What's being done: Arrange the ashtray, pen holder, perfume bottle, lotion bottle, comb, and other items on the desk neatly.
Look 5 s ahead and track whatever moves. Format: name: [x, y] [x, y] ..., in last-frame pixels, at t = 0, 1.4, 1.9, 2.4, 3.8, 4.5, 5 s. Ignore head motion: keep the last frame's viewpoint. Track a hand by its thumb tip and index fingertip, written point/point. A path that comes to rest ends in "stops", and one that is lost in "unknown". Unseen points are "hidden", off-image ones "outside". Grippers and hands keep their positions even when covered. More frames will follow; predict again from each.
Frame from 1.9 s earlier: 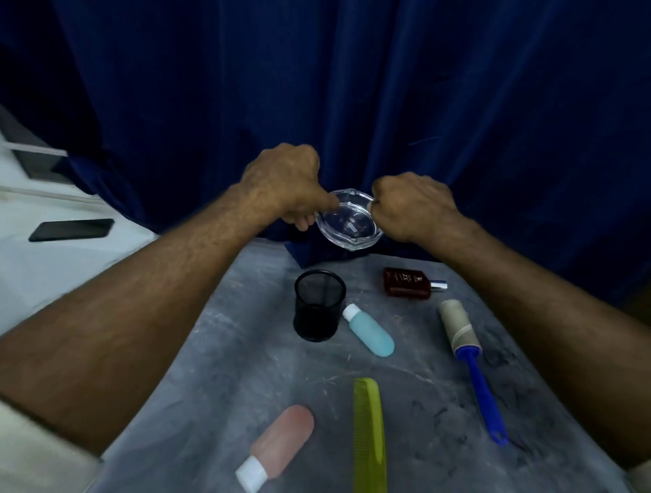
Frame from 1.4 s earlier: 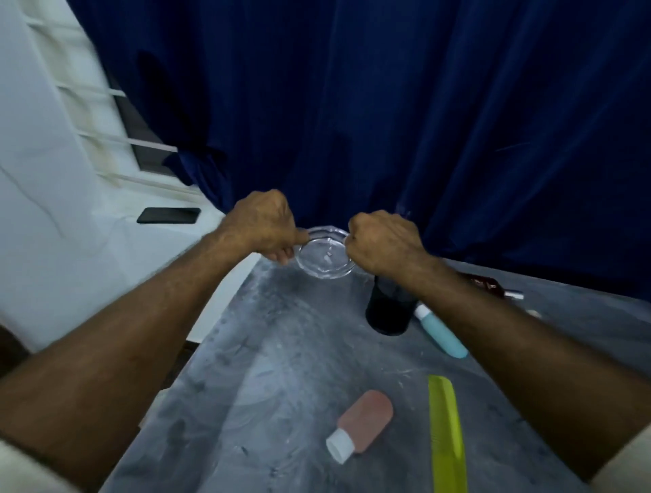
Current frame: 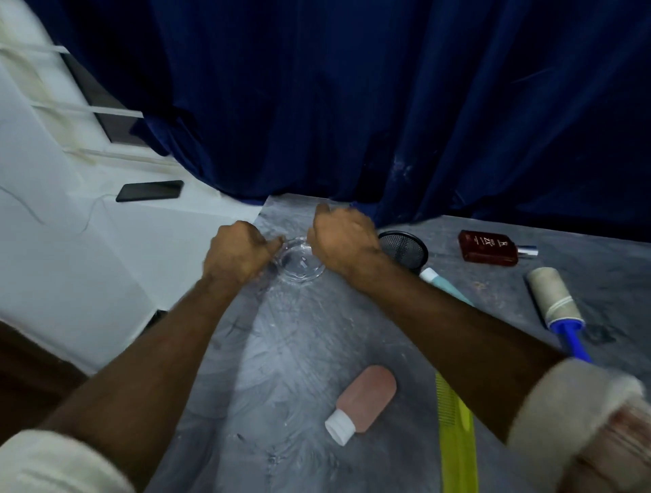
black mesh pen holder: [402, 254] [287, 302] stops
red perfume bottle: [491, 248] [491, 248] [491, 248] [491, 248] [486, 229] [380, 251] [369, 251]
left hand: [284, 238]/[263, 259] [295, 324]/[262, 288] [295, 323]/[246, 287] [483, 269]/[489, 244] [503, 255]/[462, 219] [371, 284]/[364, 247] [366, 287]/[365, 248]
right hand: [320, 226]/[326, 216] [304, 316]/[305, 264] [313, 317]/[318, 262] [526, 244]/[519, 235] [477, 232]/[481, 222] [376, 256]/[375, 231] [365, 255]/[363, 232]

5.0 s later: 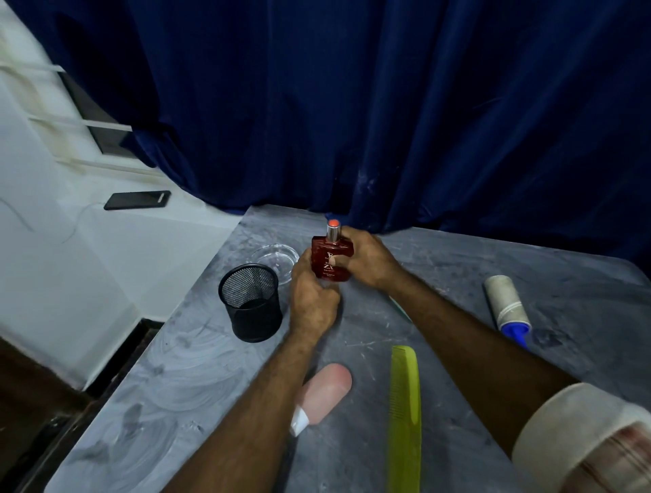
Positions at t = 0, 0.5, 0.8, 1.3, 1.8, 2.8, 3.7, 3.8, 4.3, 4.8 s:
light blue lotion bottle: [400, 308] [400, 308] [400, 308] [408, 300] [399, 292] [324, 271] [324, 279] stops
left hand: [329, 289]/[331, 254] [330, 292]/[328, 254] [342, 280]/[297, 249] [408, 309]/[393, 291] [376, 294]/[389, 290] [330, 300]/[309, 262] [333, 312]/[313, 271] [333, 310]/[311, 270] [332, 317]/[314, 278] [315, 386]/[308, 356]
right hand: [331, 260]/[330, 239] [332, 260]/[331, 239] [344, 267]/[350, 230] [419, 290]/[430, 288] [408, 305]/[416, 293] [322, 286]/[331, 255] [324, 292]/[334, 268] [324, 294]/[333, 271] [334, 300]/[344, 268] [382, 379]/[379, 354]

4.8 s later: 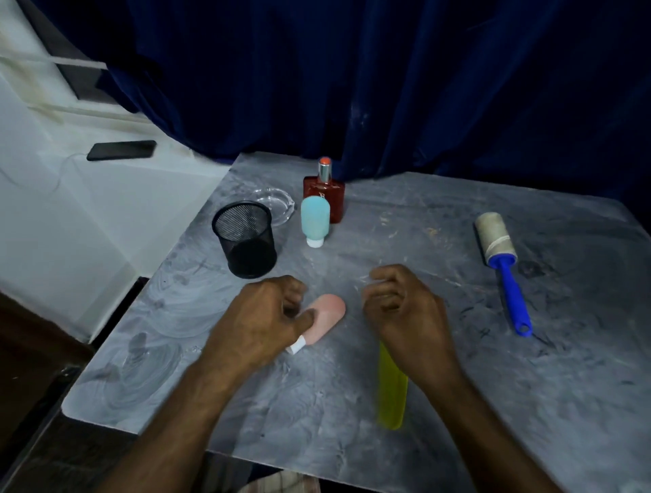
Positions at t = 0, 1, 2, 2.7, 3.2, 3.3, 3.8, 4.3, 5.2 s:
pink lotion bottle: [319, 320] [329, 262] [304, 246] stops
yellow-green comb: [393, 384] [393, 384] [393, 384] [393, 384] [393, 384] [398, 352] [394, 351] [419, 325] [360, 256]
left hand: [311, 312]/[304, 287] [314, 268]/[313, 251] [316, 278]/[293, 233] [306, 295]/[280, 249] [407, 428]/[396, 357] [404, 436]/[393, 369] [391, 429]/[385, 373] [422, 404]/[405, 344] [371, 291]/[352, 265]
right hand: [374, 301]/[371, 279] [338, 266]/[341, 256] [309, 251]/[315, 236] [341, 259]/[350, 232] [416, 297]/[418, 275] [413, 298]/[415, 274] [400, 287]/[404, 282] [425, 260]/[430, 253] [376, 222]/[371, 215]

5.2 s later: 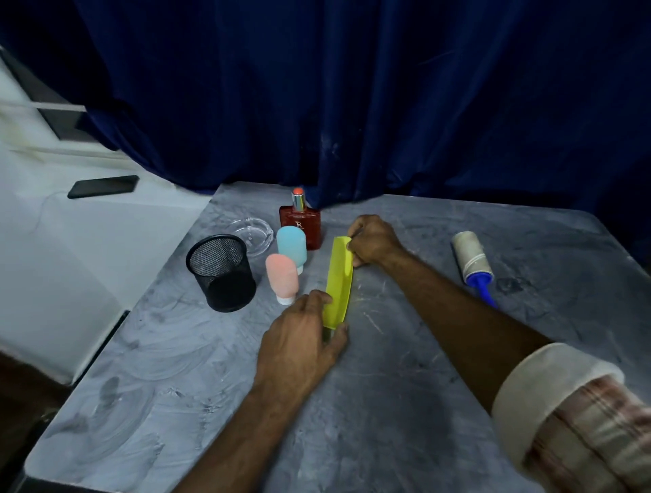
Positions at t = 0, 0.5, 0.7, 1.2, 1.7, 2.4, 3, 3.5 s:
lint roller with blue handle: [479, 281] [479, 281] [479, 281] [479, 281] [479, 281] [478, 287] [368, 292] [371, 296]
left hand: [348, 318]/[330, 293] [349, 322]/[329, 300] [345, 323]/[326, 303] [337, 325]/[324, 310] [357, 328]/[350, 297] [498, 345]/[482, 309] [373, 357]/[372, 310] [388, 351]/[378, 313]
right hand: [355, 247]/[349, 239] [350, 248]/[344, 241] [350, 248]/[346, 241] [345, 248]/[346, 239] [392, 260]/[392, 249] [486, 303]/[487, 310] [371, 313]/[372, 314] [377, 308]/[381, 310]

